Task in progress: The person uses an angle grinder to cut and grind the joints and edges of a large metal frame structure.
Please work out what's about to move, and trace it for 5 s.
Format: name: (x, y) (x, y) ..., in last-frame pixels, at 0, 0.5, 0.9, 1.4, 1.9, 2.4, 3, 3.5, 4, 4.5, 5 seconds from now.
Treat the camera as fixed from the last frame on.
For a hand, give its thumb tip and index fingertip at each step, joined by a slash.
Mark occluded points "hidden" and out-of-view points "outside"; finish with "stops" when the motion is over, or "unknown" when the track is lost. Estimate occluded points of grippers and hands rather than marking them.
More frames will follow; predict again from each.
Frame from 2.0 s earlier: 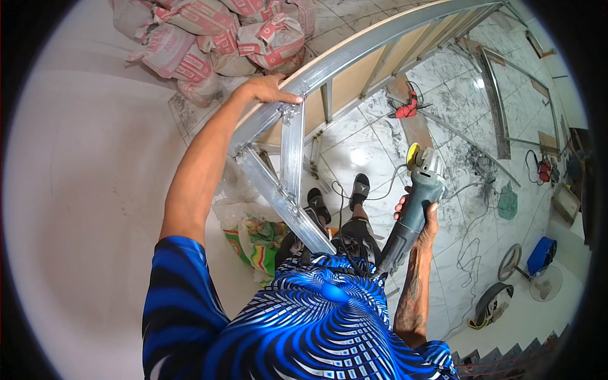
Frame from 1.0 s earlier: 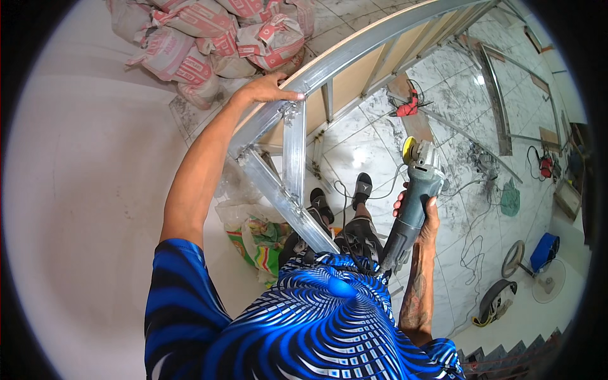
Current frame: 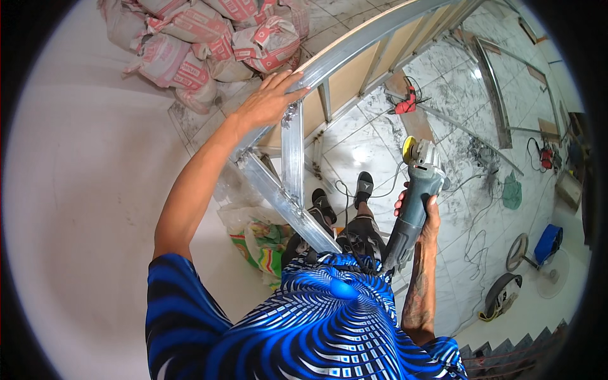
grey-green angle grinder: (419, 193) (419, 193) (418, 192) (417, 192) (416, 191) (415, 190) (415, 190) (412, 191) (385, 154) (348, 106) (341, 97)
left hand: (282, 99)/(307, 88) (279, 100)/(298, 88) (280, 103)/(301, 89) (277, 104)/(298, 93) (276, 104)/(300, 91) (277, 105)/(298, 92) (277, 104)/(300, 93) (282, 103)/(303, 91) (361, 169)/(347, 152) (380, 125)/(380, 128) (370, 109)/(377, 111)
right hand: (436, 195)/(407, 184) (437, 197)/(407, 184) (435, 196)/(406, 184) (435, 195)/(406, 183) (435, 194)/(405, 181) (434, 192)/(403, 181) (435, 193)/(404, 182) (431, 194)/(401, 183) (401, 151)/(380, 152) (346, 93)/(351, 108) (333, 85)/(344, 95)

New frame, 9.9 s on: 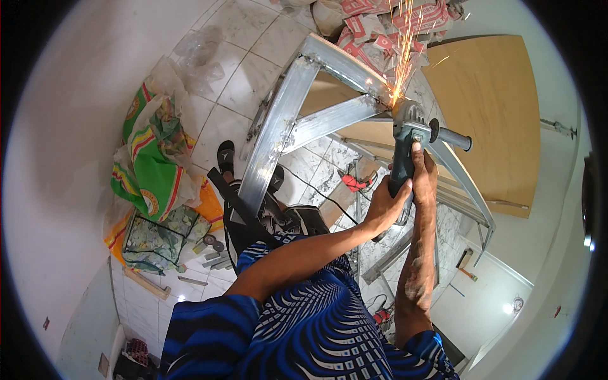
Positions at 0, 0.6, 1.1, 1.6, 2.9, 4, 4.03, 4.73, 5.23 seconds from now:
grey-green angle grinder: (407, 149) (405, 151) (405, 148) (405, 150) (406, 148) (407, 160) (410, 164) (418, 209) (417, 218)
left hand: (410, 182)/(401, 184) (409, 184)/(402, 185) (408, 182)/(399, 184) (409, 183)/(398, 186) (409, 181)/(398, 185) (409, 191)/(393, 187) (409, 197)/(392, 188) (376, 170)/(371, 147) (361, 120)/(375, 99)
right hand: (416, 143)/(405, 152) (416, 145)/(405, 153) (415, 141)/(403, 153) (417, 142)/(403, 154) (417, 141)/(404, 153) (426, 155)/(402, 161) (429, 161)/(403, 163) (440, 215)/(414, 196) (436, 224)/(414, 205)

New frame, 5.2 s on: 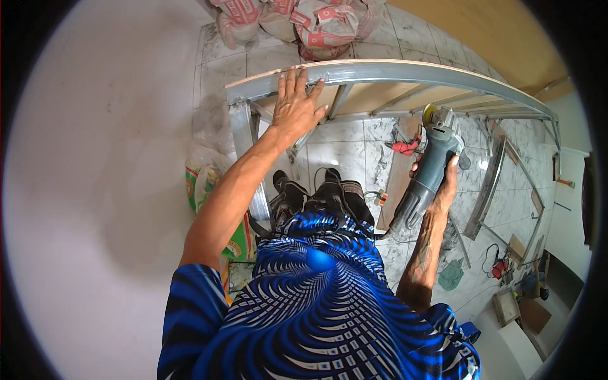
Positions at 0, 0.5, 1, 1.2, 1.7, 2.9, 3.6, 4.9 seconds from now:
grey-green angle grinder: (434, 163) (430, 148) (393, 114) (385, 111) (375, 73) (365, 65) (359, 63) (357, 63)
left hand: (324, 105)/(321, 79) (339, 117)/(324, 99) (423, 173)/(406, 150) (416, 149)/(393, 133) (395, 83)/(384, 86) (382, 69)/(378, 70) (378, 65)/(371, 68) (373, 66)/(371, 64)
right hand: (458, 158)/(425, 151) (452, 143)/(417, 141) (404, 114)/(387, 111) (395, 110)/(381, 110) (382, 69)/(377, 75) (362, 56)/(363, 62) (356, 56)/(356, 59) (353, 57)/(354, 59)

